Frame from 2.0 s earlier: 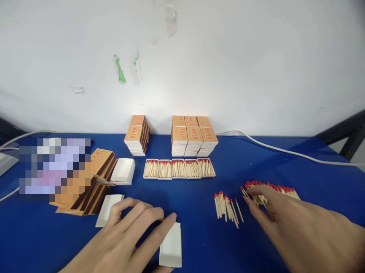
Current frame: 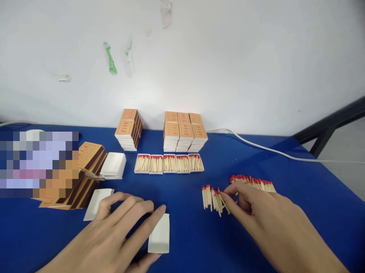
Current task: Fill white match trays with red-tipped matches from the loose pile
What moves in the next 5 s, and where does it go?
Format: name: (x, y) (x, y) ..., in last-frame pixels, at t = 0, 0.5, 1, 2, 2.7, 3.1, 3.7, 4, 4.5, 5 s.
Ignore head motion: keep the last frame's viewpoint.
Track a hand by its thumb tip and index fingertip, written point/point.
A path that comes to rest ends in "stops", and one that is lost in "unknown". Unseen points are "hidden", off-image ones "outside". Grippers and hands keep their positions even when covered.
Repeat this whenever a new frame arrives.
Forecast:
right hand: (224, 192)/(226, 204) (228, 195)/(245, 221) (226, 195)/(234, 205) (225, 196)/(234, 206) (238, 189)/(250, 201) (239, 189)/(247, 194) (235, 192)/(239, 202) (228, 194)/(235, 206) (221, 193)/(232, 212) (224, 197)/(233, 213)

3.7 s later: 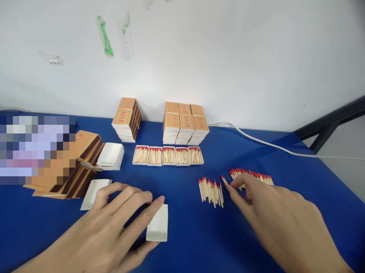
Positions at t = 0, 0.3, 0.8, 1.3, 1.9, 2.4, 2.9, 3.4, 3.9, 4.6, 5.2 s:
right hand: (234, 185)/(237, 195) (227, 187)/(233, 198) (220, 186)/(229, 204) (223, 189)/(231, 205) (224, 188)/(231, 200) (236, 184)/(237, 186) (241, 182)/(243, 186) (236, 181)/(237, 181) (229, 184)/(234, 180) (236, 185)/(240, 184) (240, 185)/(242, 191)

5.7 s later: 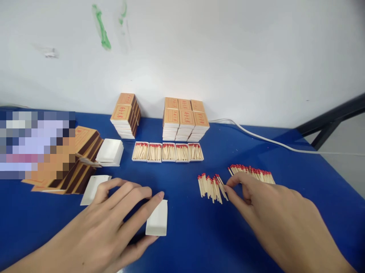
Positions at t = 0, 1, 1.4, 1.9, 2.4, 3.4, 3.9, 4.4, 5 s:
right hand: (231, 185)/(232, 193) (239, 180)/(236, 185) (238, 178)/(238, 183) (238, 175)/(238, 181) (232, 182)/(236, 189) (226, 183)/(235, 195) (225, 181)/(234, 194) (224, 181)/(233, 193) (226, 184)/(230, 193)

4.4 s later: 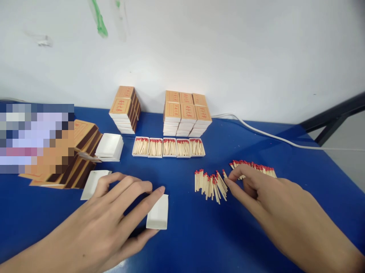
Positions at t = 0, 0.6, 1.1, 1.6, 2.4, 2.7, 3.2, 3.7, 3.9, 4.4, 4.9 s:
right hand: (226, 176)/(234, 188) (228, 179)/(231, 188) (237, 170)/(241, 173) (236, 172)/(238, 177) (240, 168)/(246, 177) (240, 170)/(244, 177) (231, 179)/(233, 185) (239, 167)/(241, 169) (238, 167)/(241, 172) (228, 179)/(233, 188) (222, 172)/(235, 180)

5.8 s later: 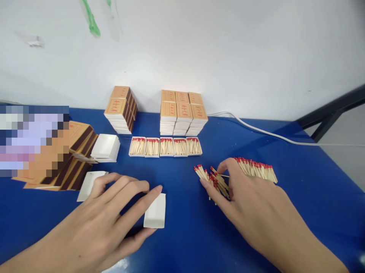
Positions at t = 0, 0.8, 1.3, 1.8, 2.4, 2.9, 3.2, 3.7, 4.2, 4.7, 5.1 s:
bunch of red-tipped matches: (213, 181) (219, 187) (217, 180) (211, 184) (209, 189) (205, 193) (203, 192) (204, 194) (202, 194) stops
left hand: (148, 215)/(161, 191) (192, 179)/(203, 180) (169, 183)/(189, 188) (186, 189)/(197, 198) (205, 205)/(213, 183) (201, 206)/(205, 186) (198, 198)/(200, 187) (198, 204)/(201, 189) (181, 202)/(187, 190) (160, 209)/(172, 190) (147, 211)/(159, 191)
right hand: (204, 177)/(222, 182) (210, 191)/(225, 181) (220, 187)/(225, 183) (213, 183)/(215, 184) (218, 197)/(215, 185) (220, 200)/(218, 191) (219, 196)/(219, 200) (224, 193)/(225, 192) (245, 179)/(248, 186) (215, 192)/(216, 195) (203, 195)/(209, 189)

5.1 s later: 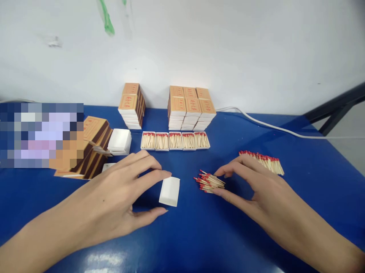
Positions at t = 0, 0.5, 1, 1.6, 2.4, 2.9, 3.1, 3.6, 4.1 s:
white match tray: (169, 191) (169, 191) (173, 200) (176, 204) (179, 196) (177, 200) (178, 201) (177, 198) (176, 196)
small bunch of red-tipped matches: hidden hidden (189, 207) (180, 203) (180, 194) (179, 200) (179, 201) (178, 197) (178, 196)
left hand: (161, 199)/(172, 180) (169, 228)/(162, 183) (169, 205)/(176, 194) (173, 215)/(178, 197) (171, 200)/(182, 187) (171, 201)/(183, 194) (171, 200)/(182, 194) (170, 199)/(182, 190) (171, 198)/(183, 189)
right hand: (213, 184)/(218, 179) (217, 178)/(221, 184) (202, 205)/(197, 214) (192, 202)/(187, 204) (213, 174)/(214, 169) (207, 188)/(215, 170) (206, 185)/(213, 173) (208, 182)/(214, 184) (216, 173)/(220, 179)

